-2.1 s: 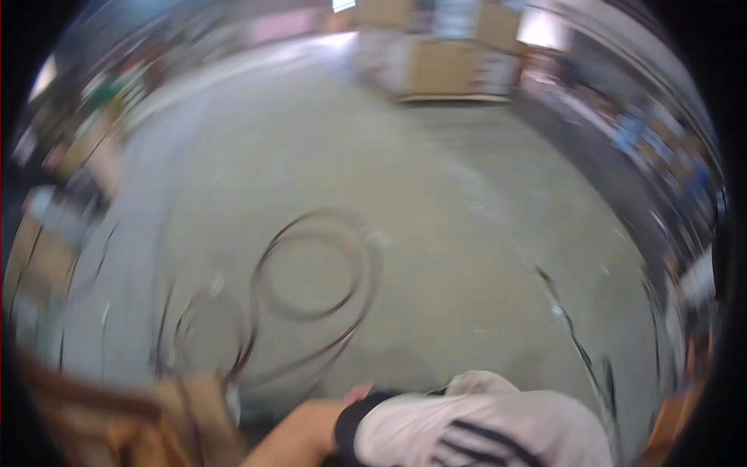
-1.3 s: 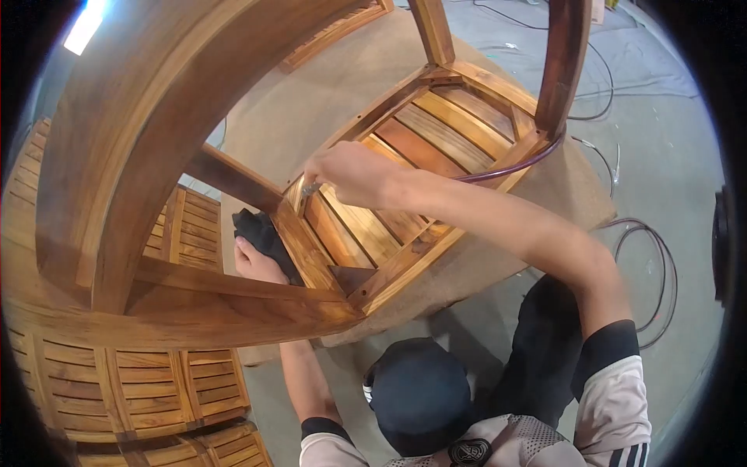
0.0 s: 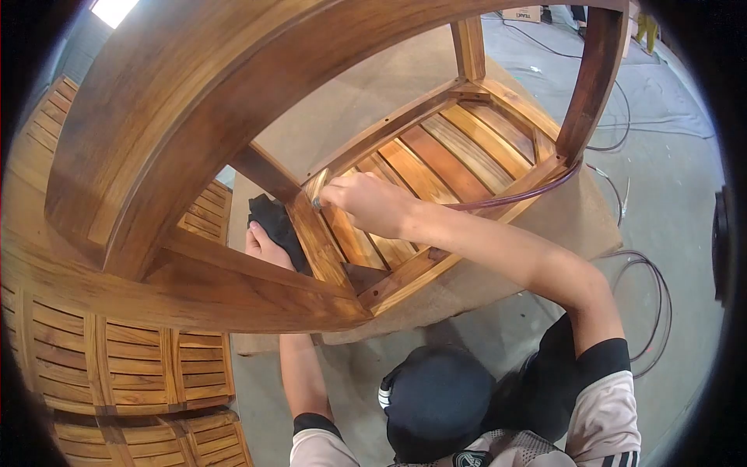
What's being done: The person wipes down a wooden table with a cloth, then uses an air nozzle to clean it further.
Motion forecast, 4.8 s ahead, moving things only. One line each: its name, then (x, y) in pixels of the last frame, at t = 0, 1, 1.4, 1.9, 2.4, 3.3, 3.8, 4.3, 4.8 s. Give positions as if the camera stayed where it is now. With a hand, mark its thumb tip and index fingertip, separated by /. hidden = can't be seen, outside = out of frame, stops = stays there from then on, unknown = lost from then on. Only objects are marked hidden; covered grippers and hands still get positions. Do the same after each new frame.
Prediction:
black cloth: (275, 224) (273, 222) (270, 224) (270, 225) (268, 196) (281, 210) (281, 220) (299, 187) (281, 213)
metal air nozzle with red hose: (321, 200) (445, 175) (504, 198) (660, 272) (692, 309) hidden (705, 185) (714, 201) (685, 180)
left hand: (254, 223)/(265, 223) (257, 228)/(264, 226) (254, 234)/(261, 232) (259, 232)/(264, 231) (324, 159)/(317, 152) (331, 187)/(315, 186) (326, 202)/(318, 202) (326, 182)/(311, 185) (324, 183)/(316, 186)
right hand: (350, 202)/(331, 201) (501, 211)/(477, 202) (526, 277)/(527, 296) (589, 383)/(633, 430) (615, 400)/(645, 446) unknown

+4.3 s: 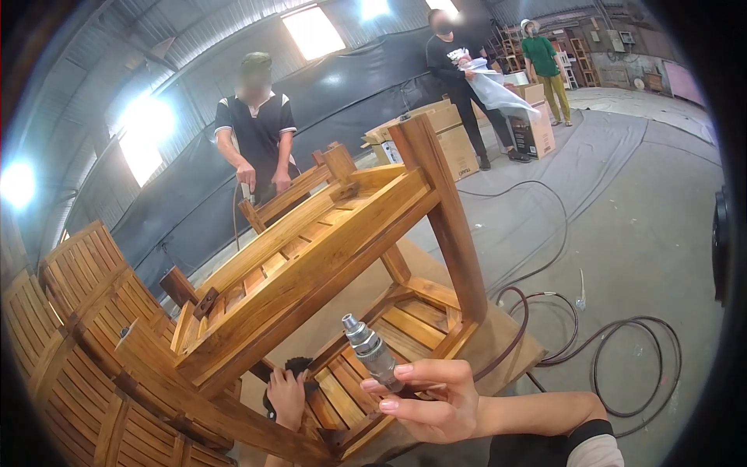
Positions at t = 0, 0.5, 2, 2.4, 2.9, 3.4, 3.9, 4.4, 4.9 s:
black cloth: (286, 379) (277, 395) stops
metal air nozzle with red hose: (371, 353) (348, 356) (486, 291) (424, 318) (363, 334) outside (375, 166) (386, 173) (528, 365)
right hand: (383, 403)/(379, 396) (370, 398)/(361, 402) (464, 363)/(462, 363) (409, 365)/(397, 370) (404, 383)/(386, 379) (508, 69)/outside (387, 214)/(374, 197) (379, 224)/(372, 220) (500, 391)/(486, 406)

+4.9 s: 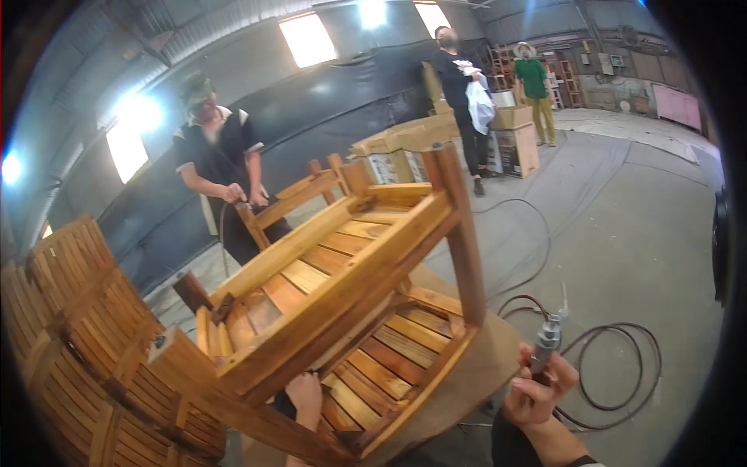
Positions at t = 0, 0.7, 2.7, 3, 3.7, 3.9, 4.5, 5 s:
black cloth: (284, 402) (284, 402) hidden hidden (289, 420) stops
metal air nozzle with red hose: (545, 347) (589, 388) hidden (518, 377) (318, 377) (312, 377) (310, 385) (308, 384)
right hand: (525, 370)/(518, 381) (558, 408)/(555, 419) unknown

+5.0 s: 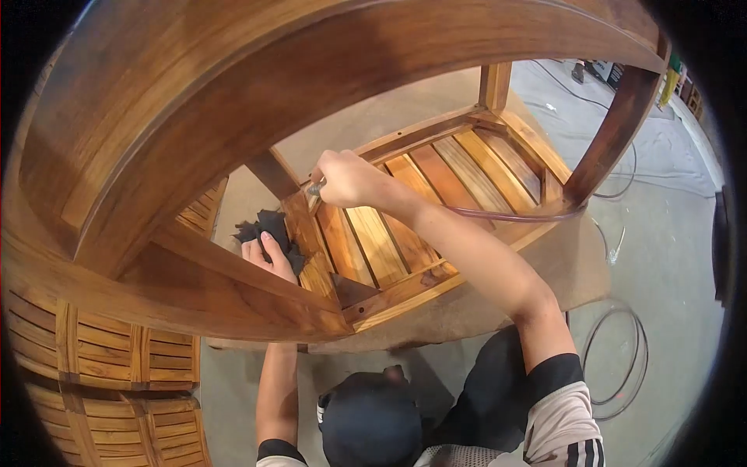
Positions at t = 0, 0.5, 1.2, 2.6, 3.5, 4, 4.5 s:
black cloth: (272, 236) (272, 234) (272, 232) (274, 207) (266, 223) (257, 221) (259, 236)
metal air nozzle with red hose: (316, 188) (311, 185) (301, 175) (438, 210) (434, 146) (432, 143) (425, 132)
left hand: (264, 235)/(267, 245) (265, 232)/(268, 243) (266, 234)/(271, 244) (327, 185)/(327, 184) (319, 188)/(316, 191) (315, 178)/(311, 181) (315, 186)/(315, 190)
right hand: (328, 188)/(321, 179) (329, 184)/(317, 177) (307, 163)/(305, 161) (479, 215)/(459, 201) (484, 193)/(450, 172) (477, 186)/(455, 178) (488, 185)/(453, 167)

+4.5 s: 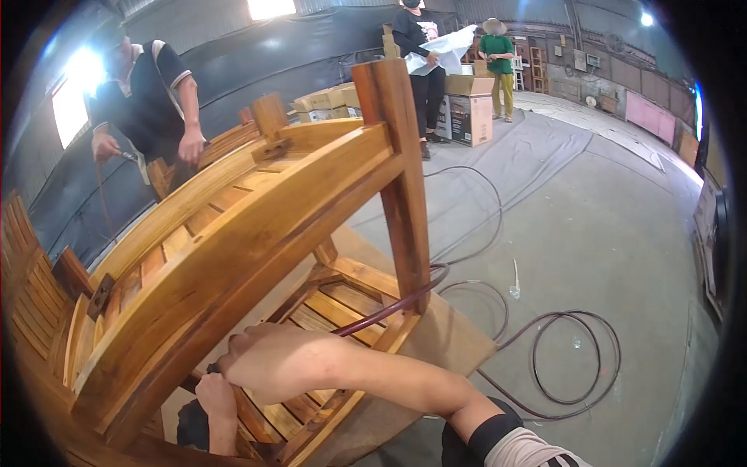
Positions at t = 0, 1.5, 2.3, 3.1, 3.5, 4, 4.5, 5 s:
wooden slatted table: (245, 280) (245, 280) (245, 280) (245, 280) (235, 310) (261, 246) stops
black cloth: (194, 424) (198, 428) (195, 422) outside (208, 466) (253, 392) (254, 390) (243, 386)
metal air nozzle with red hose: (219, 367) (204, 378) (226, 366) (242, 359) (266, 289) (331, 255) (334, 256) (311, 276)
left hand: (219, 379)/(220, 382) (226, 391)/(224, 398) (220, 376)/(218, 382) outside (179, 417)/(171, 421) (258, 341)/(253, 335) (259, 343)/(252, 338) (245, 332)/(237, 324)
right hand: (261, 381)/(248, 374) (218, 372)/(211, 365) (229, 357)/(224, 349) (248, 353)/(244, 351) (265, 287)/(264, 274) (330, 242)/(332, 238) (343, 244)/(342, 245) (308, 277)/(311, 269)

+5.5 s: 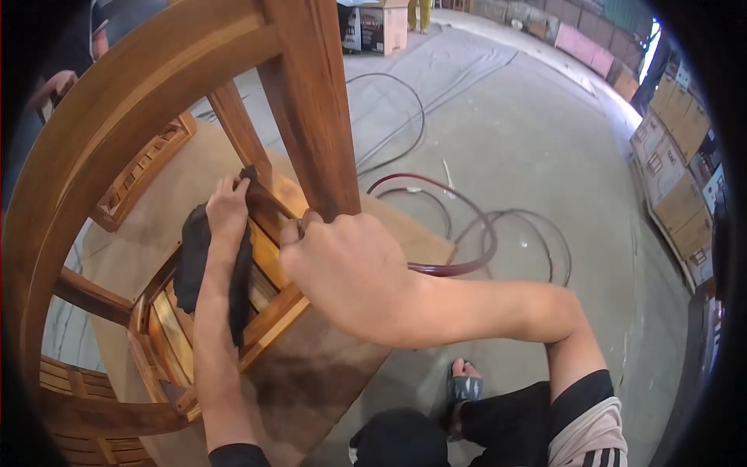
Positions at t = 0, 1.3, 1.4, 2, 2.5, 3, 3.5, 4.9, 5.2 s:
wooden slatted table: (193, 210) (193, 210) (193, 210) (193, 210) (193, 210) (193, 210) (193, 210) (140, 190) (138, 187)
black cloth: (212, 257) (194, 204) (195, 205) (198, 203) (194, 213) (169, 239) (169, 241) (258, 196) (270, 209)
metal air nozzle with red hose: (298, 229) (301, 240) (298, 236) (259, 248) (280, 221) (247, 220) (249, 180) (230, 206) (210, 218)
left hand: (250, 188)/(247, 183) (254, 184)/(253, 178) (256, 180)/(250, 177) (252, 173)/(248, 170) (245, 177)/(240, 181) (220, 207)/(211, 208) (212, 203)/(204, 207) (208, 202)/(231, 211) (199, 215)/(218, 220)
right hand: (315, 264)/(304, 234) (336, 267)/(305, 256) (334, 270)/(304, 257) (285, 286)/(262, 273) (299, 264)/(304, 256) (278, 217)/(266, 200) (232, 177)/(241, 178) (220, 256)/(223, 240) (196, 232)/(216, 221)

